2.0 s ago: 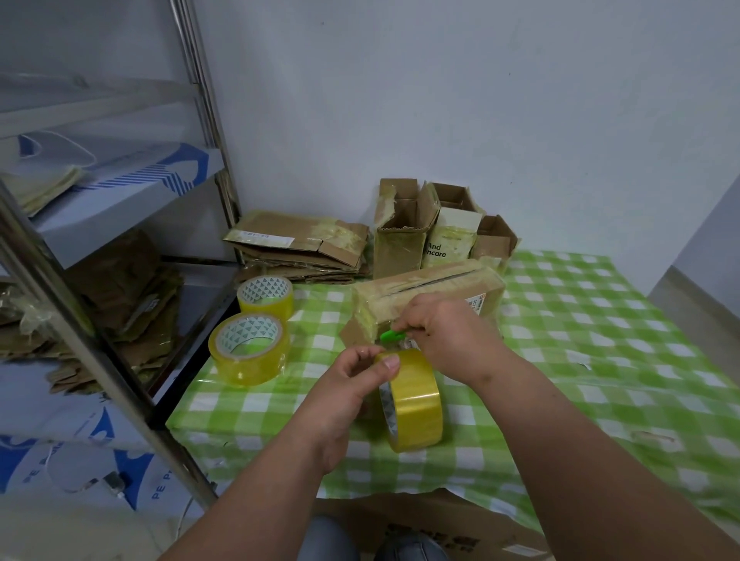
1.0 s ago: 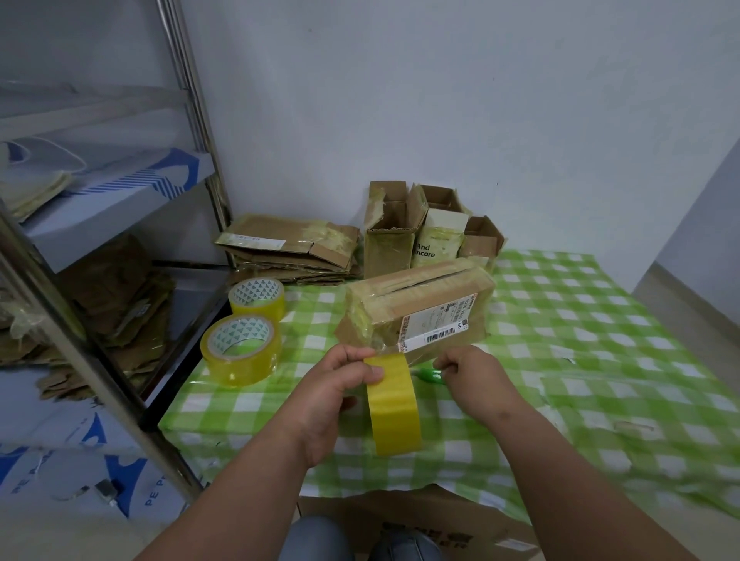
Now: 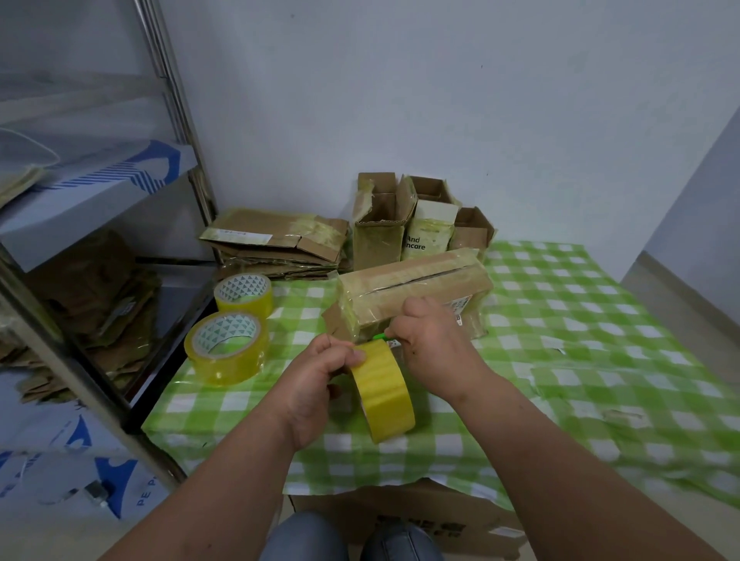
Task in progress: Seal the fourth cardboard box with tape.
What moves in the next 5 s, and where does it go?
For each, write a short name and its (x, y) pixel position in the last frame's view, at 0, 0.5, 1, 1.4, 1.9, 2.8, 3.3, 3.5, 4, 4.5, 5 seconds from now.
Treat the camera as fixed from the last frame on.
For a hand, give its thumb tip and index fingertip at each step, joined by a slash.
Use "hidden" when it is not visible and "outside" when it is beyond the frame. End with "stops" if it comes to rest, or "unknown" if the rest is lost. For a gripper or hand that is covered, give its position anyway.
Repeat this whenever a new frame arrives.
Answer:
yellow tape roll: (382, 391) (375, 390) (382, 395) (379, 396) (383, 402) (390, 406) (388, 411) (392, 411) (379, 420) (318, 391) (317, 401)
green utility knife: (382, 338) (414, 347) (373, 325) (408, 350) hidden hidden hidden hidden hidden (430, 358) (430, 358)
left hand: (364, 359)/(352, 353) (357, 360)/(348, 353) (368, 369)/(357, 355) (365, 368)/(358, 353) (375, 376)/(374, 353) (389, 382)/(368, 320) (377, 353)/(396, 338) (377, 349)/(387, 349) (358, 343)/(366, 348) (279, 348)/(283, 363) (337, 312)/(327, 299)
right hand: (403, 349)/(393, 344) (443, 362)/(425, 353) (396, 326)/(382, 324) (428, 344)/(409, 342) (395, 332)/(394, 357) (394, 329)/(397, 345) (388, 347)/(386, 347) (386, 352)/(389, 349) (373, 350)/(397, 320) (315, 401)/(320, 381) (377, 325)/(375, 328)

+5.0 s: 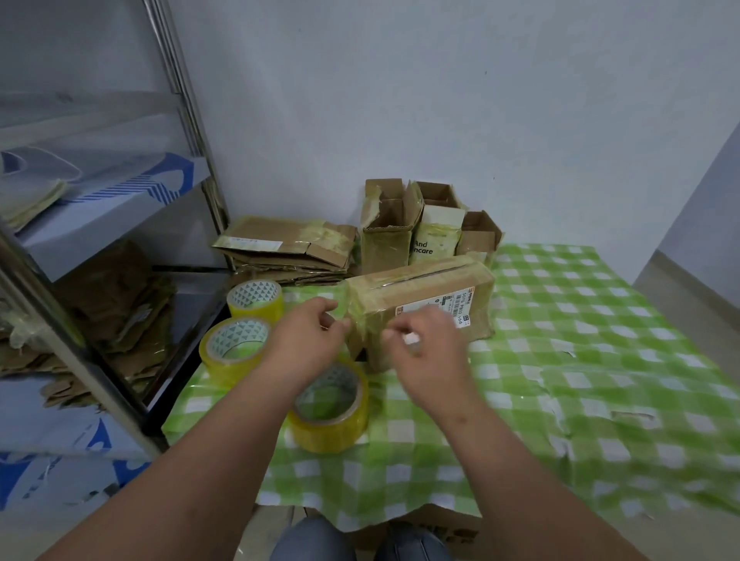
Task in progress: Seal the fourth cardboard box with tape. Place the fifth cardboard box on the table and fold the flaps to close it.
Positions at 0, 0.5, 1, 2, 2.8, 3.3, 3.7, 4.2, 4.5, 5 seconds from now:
dezone cardboard box with shipping label: (419, 307) (413, 304) (405, 301) (406, 296) (427, 276) (426, 282) (424, 275) (424, 287) (447, 283) (581, 257)
left hand: (345, 317)/(336, 303) (343, 310)/(346, 307) (347, 305)/(349, 301) (347, 291)/(341, 291) (359, 240)/(348, 254) (357, 256)/(360, 258) (340, 243)/(360, 273) (350, 268)/(357, 265) (381, 260)/(385, 257) (445, 266)/(424, 237)
right hand: (384, 328)/(382, 332) (454, 299)/(493, 273) (443, 292)/(471, 277) (462, 288)/(463, 280) (499, 279)/(501, 249) (510, 269)/(495, 270) (513, 266)/(488, 271) (474, 323)/(494, 279) (490, 326)/(512, 278) (578, 299)/(628, 298)

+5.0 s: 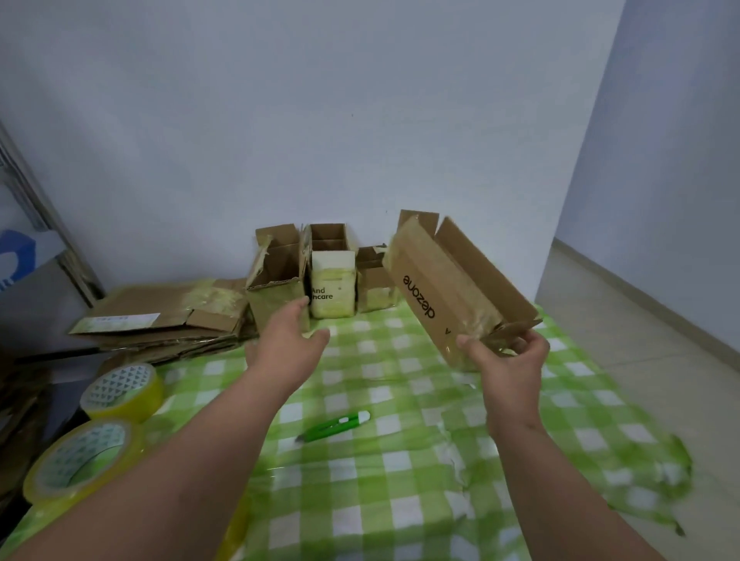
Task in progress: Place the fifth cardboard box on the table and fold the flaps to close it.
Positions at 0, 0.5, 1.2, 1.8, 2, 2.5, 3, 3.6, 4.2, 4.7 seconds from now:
dezone cardboard box with shipping label: (457, 291) (457, 289) (427, 278) stops
brown cardboard box with white barcode label: (164, 310) (164, 310) (164, 310) (164, 310) (166, 308) (177, 270) (173, 279) (175, 271) (135, 276) (136, 261)
left hand: (325, 322)/(303, 292) (303, 316)/(285, 289) (263, 338)/(249, 309) (204, 333)/(216, 294) (204, 328)/(219, 302) (143, 273)/(157, 259) (150, 284)/(166, 272) (153, 277)/(169, 264) (64, 247)/(92, 228) outside/(23, 205)
right hand: (460, 336)/(507, 326) (435, 308)/(494, 310) (398, 320)/(434, 297) (287, 337)/(288, 325) (279, 343)/(274, 331) (273, 347)/(269, 334) (211, 334)/(210, 286) (244, 370)/(230, 330) (239, 366)/(221, 319) (238, 315)/(258, 315)

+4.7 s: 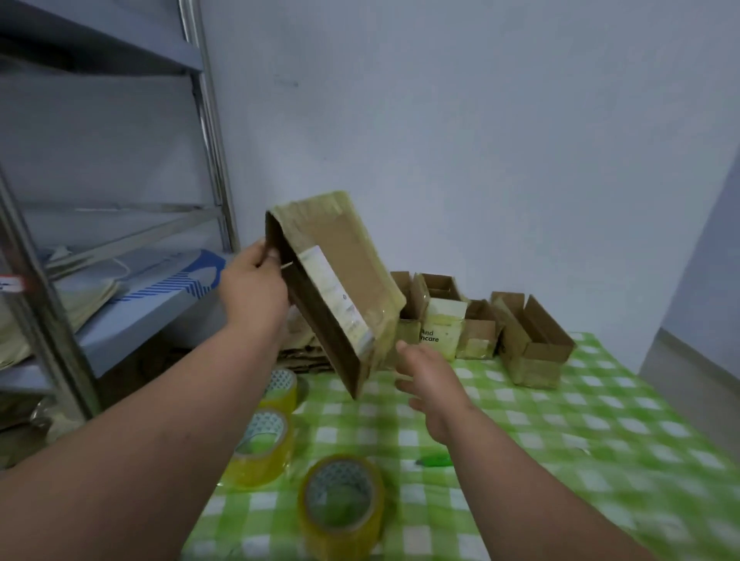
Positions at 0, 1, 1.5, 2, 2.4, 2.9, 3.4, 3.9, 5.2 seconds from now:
brown cardboard box with white barcode label: (335, 289) (404, 380) (408, 395) (408, 393) (407, 397) (407, 393) (408, 399) stops
left hand: (270, 250)/(292, 243) (315, 368)/(324, 385) (335, 362)/(329, 382) (367, 350)/(360, 377) (362, 367)/(354, 365) (359, 377)/(340, 324) (352, 373)/(360, 357) (372, 382)/(367, 364) (337, 426)/(335, 386)
right hand: (397, 343)/(401, 346) (455, 376)/(458, 382) (474, 340)/(467, 356) (459, 350)/(450, 363) (456, 370)/(465, 382) (443, 376)/(463, 323) (448, 374)/(450, 368) (443, 387)/(443, 375) (377, 468)/(373, 434)

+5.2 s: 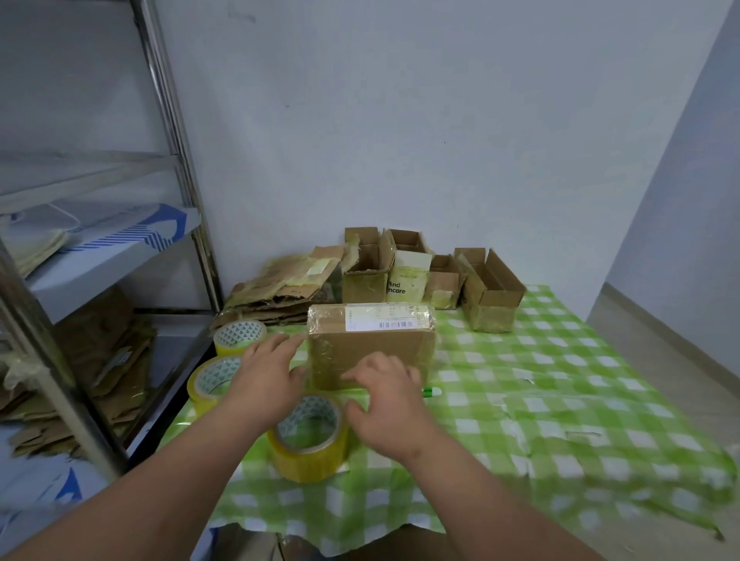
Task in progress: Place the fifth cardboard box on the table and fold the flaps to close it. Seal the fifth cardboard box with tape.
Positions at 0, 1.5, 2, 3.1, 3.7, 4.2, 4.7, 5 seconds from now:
yellow tape roll: (309, 436) (346, 376) (347, 367) (347, 394) (293, 426) (296, 433) stops
yellow tape roll: (219, 384) (219, 384) (219, 384) (219, 384) (219, 384) (230, 389) (227, 379) (259, 319)
left hand: (302, 364)/(300, 330) (301, 350)/(312, 359) (290, 328)/(300, 334) (280, 367)/(286, 365) (246, 390)/(232, 363) (193, 390)/(195, 362) (184, 361)/(180, 334) (188, 348)/(204, 326)
right hand: (339, 395)/(336, 368) (367, 400)/(360, 381) (366, 383)/(362, 371) (349, 398)/(348, 388) (279, 447)/(276, 425) (255, 389)/(252, 372) (226, 373)/(226, 365) (256, 310)/(256, 319)

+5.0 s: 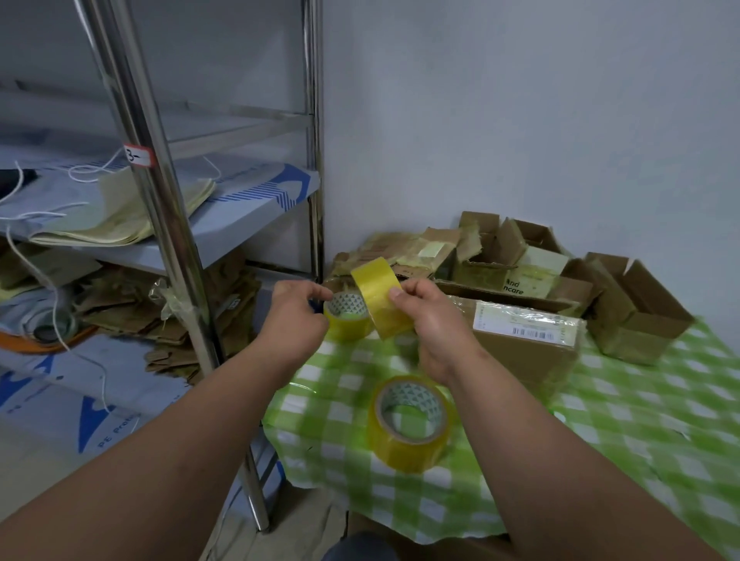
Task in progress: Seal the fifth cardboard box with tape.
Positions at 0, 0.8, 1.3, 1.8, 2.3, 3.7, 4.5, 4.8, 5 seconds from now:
yellow tape roll: (383, 297) (532, 397) (543, 401) (544, 375) (579, 385) (691, 286) (640, 300) (642, 307) (644, 310)
left hand: (315, 314)/(332, 295) (434, 321)/(425, 345) (415, 366)/(410, 345) (494, 303)/(478, 290) (527, 321)/(509, 318) (407, 224)/(410, 227) (415, 285)/(420, 287) (415, 261)/(415, 268) (419, 265)/(424, 270)
right hand: (389, 290)/(389, 299) (498, 320)/(499, 349) (505, 325)/(511, 357) (521, 305)/(496, 323) (535, 363)/(500, 337) (628, 250)/(641, 270) (593, 265)/(591, 274) (594, 270)/(600, 286) (595, 270)/(600, 284)

